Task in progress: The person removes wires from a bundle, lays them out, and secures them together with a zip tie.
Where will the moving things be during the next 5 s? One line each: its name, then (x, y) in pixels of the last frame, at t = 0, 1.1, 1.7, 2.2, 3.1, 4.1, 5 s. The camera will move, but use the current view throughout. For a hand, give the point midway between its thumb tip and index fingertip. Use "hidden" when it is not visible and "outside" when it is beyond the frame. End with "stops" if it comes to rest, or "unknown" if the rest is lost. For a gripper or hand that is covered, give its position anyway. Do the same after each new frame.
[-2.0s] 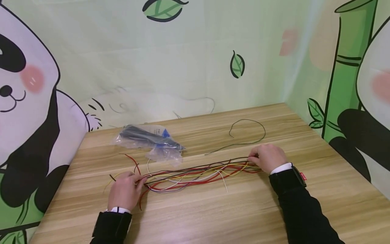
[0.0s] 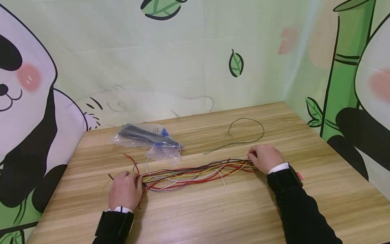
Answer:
green wire: (263, 135) (263, 135) (263, 134) (263, 136) (248, 154) (218, 159) (185, 159)
left hand: (142, 172) (143, 170) (144, 171) (144, 171) (151, 167) (171, 170) (143, 167)
right hand: (242, 152) (231, 143) (233, 144) (229, 144) (206, 144) (179, 164) (187, 158)

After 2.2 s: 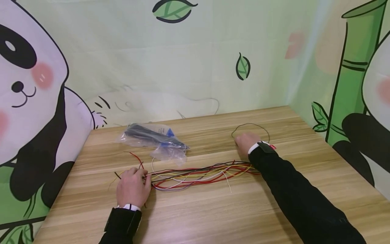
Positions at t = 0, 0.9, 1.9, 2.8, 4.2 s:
green wire: (269, 139) (254, 156) (225, 160) (192, 160) (180, 153)
left hand: (150, 170) (157, 167) (177, 170) (150, 165) (107, 164)
right hand: (234, 146) (212, 145) (185, 165) (193, 158) (225, 144)

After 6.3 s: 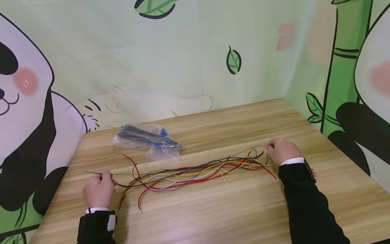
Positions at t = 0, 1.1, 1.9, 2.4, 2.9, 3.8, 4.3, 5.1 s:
black zip tie: hidden hidden hidden hidden hidden hidden (156, 140) (168, 141)
left hand: (115, 171) (124, 177) (124, 174) (127, 172) (139, 171) stops
right hand: (260, 145) (262, 154) (263, 146) (208, 146) (188, 146) (183, 147) (184, 147) (198, 145)

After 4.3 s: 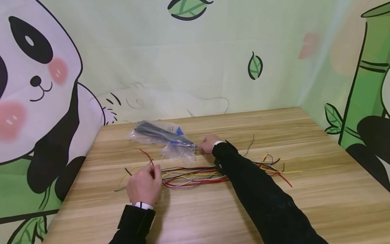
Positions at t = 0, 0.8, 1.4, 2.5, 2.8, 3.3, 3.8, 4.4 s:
black zip tie: (172, 138) (181, 140) (181, 141) (215, 138) (225, 126) (237, 62) (209, 124) (182, 154)
clear plastic bag of zip ties: (164, 137) (164, 137) (164, 137) (169, 137) (171, 137) (175, 136) stops
left hand: (157, 167) (157, 167) (158, 167) (158, 167) (158, 167) (159, 166) (161, 166) (164, 159)
right hand: (199, 147) (210, 147) (211, 145) (242, 129) (247, 112) (258, 90) (231, 126) (224, 149)

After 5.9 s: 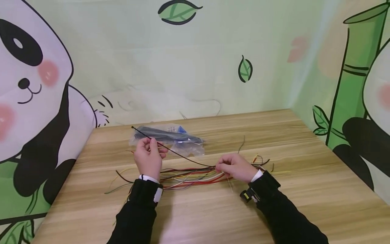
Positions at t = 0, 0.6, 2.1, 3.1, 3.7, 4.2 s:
black zip tie: (172, 151) (171, 144) (196, 135) (188, 139) (189, 140) (198, 143)
left hand: (158, 139) (184, 148) (197, 137) (191, 142) (190, 139) (199, 144)

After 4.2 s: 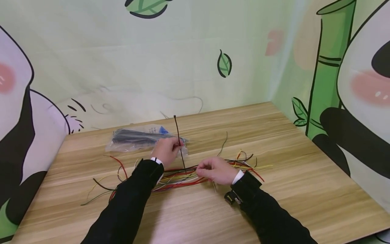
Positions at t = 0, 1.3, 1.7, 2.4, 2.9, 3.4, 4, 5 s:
black zip tie: (180, 144) (181, 151) (184, 152) (186, 155) (183, 158) (182, 164) (181, 166) (187, 180)
left hand: (181, 145) (182, 147) (185, 150) (186, 155) (184, 158) (184, 158) (176, 144) (185, 156)
right hand: (194, 169) (192, 182) (192, 182) (192, 182) (192, 182) (192, 182) (193, 186) (189, 193)

